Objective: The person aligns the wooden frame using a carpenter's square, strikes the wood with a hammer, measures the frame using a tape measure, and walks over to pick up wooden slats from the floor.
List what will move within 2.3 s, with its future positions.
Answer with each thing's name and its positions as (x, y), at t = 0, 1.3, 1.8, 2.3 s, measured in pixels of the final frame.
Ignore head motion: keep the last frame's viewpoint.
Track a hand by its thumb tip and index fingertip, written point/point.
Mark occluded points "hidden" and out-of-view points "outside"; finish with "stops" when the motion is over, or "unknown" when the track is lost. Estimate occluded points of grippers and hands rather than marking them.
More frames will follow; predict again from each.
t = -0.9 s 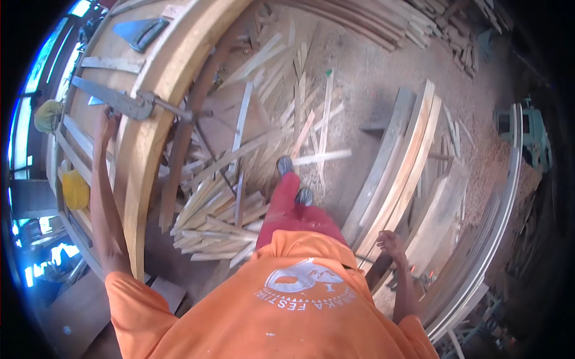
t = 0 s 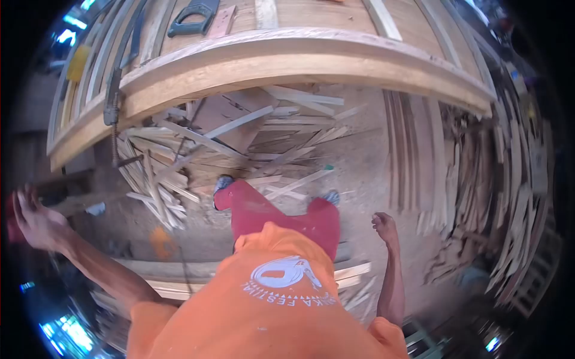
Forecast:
left hand: (23, 194)/(20, 187) (338, 191)/(324, 193) (327, 188)/(314, 189) (325, 188)/(312, 190)
right hand: (373, 213)/(372, 212) (332, 108)/(332, 104) (318, 115)/(322, 111) (314, 114)/(320, 106)

